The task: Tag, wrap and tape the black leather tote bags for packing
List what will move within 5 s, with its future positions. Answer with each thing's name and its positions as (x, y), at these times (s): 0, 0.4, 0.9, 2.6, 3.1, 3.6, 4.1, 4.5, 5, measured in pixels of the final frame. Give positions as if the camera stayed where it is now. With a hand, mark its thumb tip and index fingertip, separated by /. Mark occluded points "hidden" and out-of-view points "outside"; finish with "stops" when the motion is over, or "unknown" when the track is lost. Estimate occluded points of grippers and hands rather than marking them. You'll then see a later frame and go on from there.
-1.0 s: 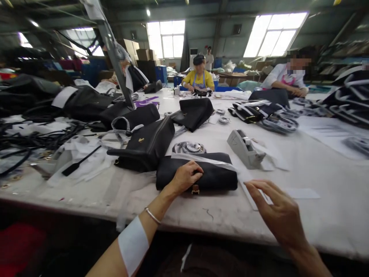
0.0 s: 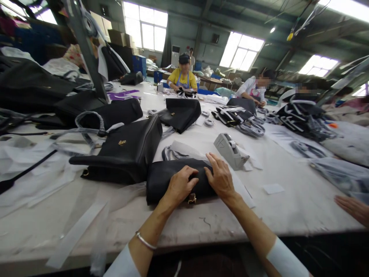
black leather tote bag: (182, 181) (188, 180) (194, 180) stops
narrow white wrapping strip: (191, 151) (199, 147) (187, 168) (193, 176) (200, 179) (201, 177) (205, 175) (205, 174) (201, 175)
translucent tissue strip: (110, 219) (110, 219) (110, 219) (110, 219) (116, 222) (129, 195) (191, 166) (199, 179) (160, 233)
left hand: (196, 179)/(199, 174) (194, 175)/(196, 171) (187, 164)/(188, 173) unknown
right hand: (208, 168)/(206, 155) (206, 156)/(206, 160) (192, 167)/(195, 169) (189, 181)/(182, 168) (176, 192)/(171, 179) stops

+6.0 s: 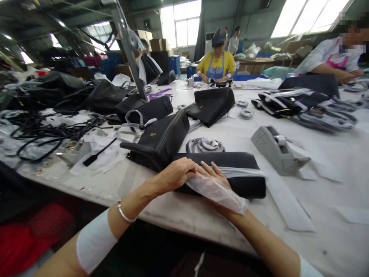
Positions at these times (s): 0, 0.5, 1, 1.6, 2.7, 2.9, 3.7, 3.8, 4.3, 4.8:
translucent tissue strip: (218, 191) (220, 177) (214, 167) (218, 168) (213, 169) (213, 170) (209, 171) (208, 172) (208, 173) (205, 173)
left hand: (198, 174)/(197, 176) (198, 168)/(198, 170) (200, 166)/(199, 167) (199, 165)/(199, 167) (198, 159)/(200, 161) (197, 167)/(196, 166) (193, 170)/(186, 172) (194, 170)/(185, 171) (192, 172)/(185, 172) (227, 186)/(229, 174)
right hand: (200, 181)/(191, 170) (200, 182)/(203, 162) (223, 160)/(225, 165) (230, 159)/(236, 168) (237, 167)/(239, 163) (237, 166)/(239, 163) (240, 167)/(243, 169) (239, 167)/(243, 169) (238, 167)/(242, 170) (238, 170)/(241, 171)

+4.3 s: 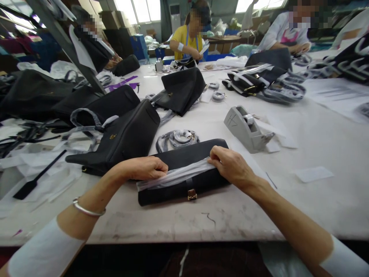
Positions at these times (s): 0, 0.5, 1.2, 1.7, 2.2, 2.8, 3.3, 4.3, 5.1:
left hand: (162, 176)/(154, 179) (202, 182)/(203, 168) (201, 184)/(207, 171) (202, 187)/(208, 173) (205, 189)/(209, 174) stops
right hand: (211, 159)/(215, 162) (212, 162)/(214, 163) (259, 125)/(260, 132) (278, 129)/(278, 132) (278, 152)/(280, 155) (210, 167)/(219, 169) (275, 134)/(283, 141) (276, 148)/(286, 147) (215, 171)/(220, 162)

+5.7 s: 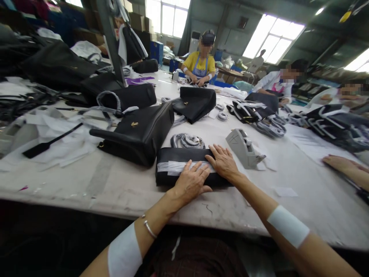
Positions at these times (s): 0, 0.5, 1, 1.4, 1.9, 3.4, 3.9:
black leather tote bag: (193, 167) (200, 169) (212, 226) (197, 188) stops
translucent tissue strip: (187, 168) (197, 168) hidden hidden hidden hidden hidden
white foam strip: (249, 190) (249, 190) (249, 190) (241, 178) (233, 167) (230, 152) (228, 161)
left hand: (211, 190)/(209, 171) (160, 169)/(156, 157) (155, 205)/(153, 194) (163, 170)/(163, 163) (243, 175)/(237, 175) (227, 167)/(228, 165) (227, 161)/(225, 161)
right hand: (207, 157)/(209, 148) (229, 154)/(226, 154) (258, 200)/(248, 196) (243, 178)/(237, 177) (239, 181)/(241, 169) (226, 168)/(228, 171) (236, 186)/(233, 183)

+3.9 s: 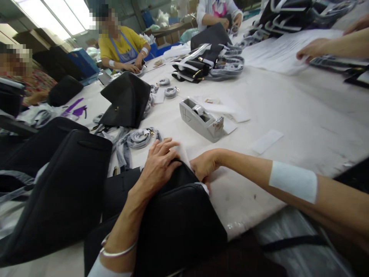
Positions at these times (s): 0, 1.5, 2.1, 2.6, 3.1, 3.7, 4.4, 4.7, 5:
black leather tote bag: (159, 219) (155, 213) (153, 213) (157, 209) (156, 208) (148, 215) (158, 212) stops
white foam strip: (184, 156) (175, 157) (205, 215) (209, 217) (194, 192) (192, 226) hidden hidden hidden
white foam strip: (231, 109) (231, 109) (231, 109) (231, 109) (231, 109) (231, 109) (231, 109) (224, 109) (251, 82)
left hand: (179, 160)/(179, 160) (175, 154)/(175, 154) (183, 157)/(185, 155) (182, 154)/(183, 153) (182, 154)/(183, 152) (181, 153)/(182, 153) (194, 149)/(198, 139) (189, 145)/(193, 131) (156, 173)/(150, 153)
right hand: (199, 191)/(196, 186) (209, 194)/(213, 193) (213, 207)/(222, 203) (233, 213)/(220, 190) (204, 184)/(208, 183) (202, 192)/(201, 185) (239, 117)/(241, 118) (238, 117)/(242, 109) (246, 103)/(246, 104)

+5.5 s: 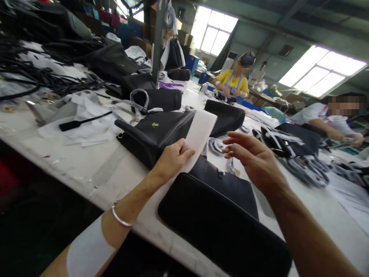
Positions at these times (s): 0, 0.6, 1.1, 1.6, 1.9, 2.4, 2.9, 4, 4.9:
black leather tote bag: (219, 219) (211, 204) (212, 201) (214, 204) (214, 203) (217, 207) (218, 206) (213, 202) (220, 202)
white foam strip: (197, 137) (183, 148) (200, 140) (198, 151) (197, 153) (196, 153) (195, 155) (199, 155) (202, 153)
left hand: (195, 153)/(188, 156) (181, 144)/(179, 141) (197, 148)/(194, 146) (194, 170)/(191, 169) (196, 159)/(192, 167) (191, 170)/(187, 171) (181, 184)/(179, 184) (175, 198)/(180, 194) (187, 200)/(189, 201)
right hand: (228, 148)/(224, 138) (192, 152)/(192, 159) (201, 151)/(195, 148) (198, 148)/(195, 147) (203, 144)/(196, 148) (196, 150)/(192, 149) (198, 149)/(197, 157) (211, 147)/(208, 153) (214, 145)/(210, 153)

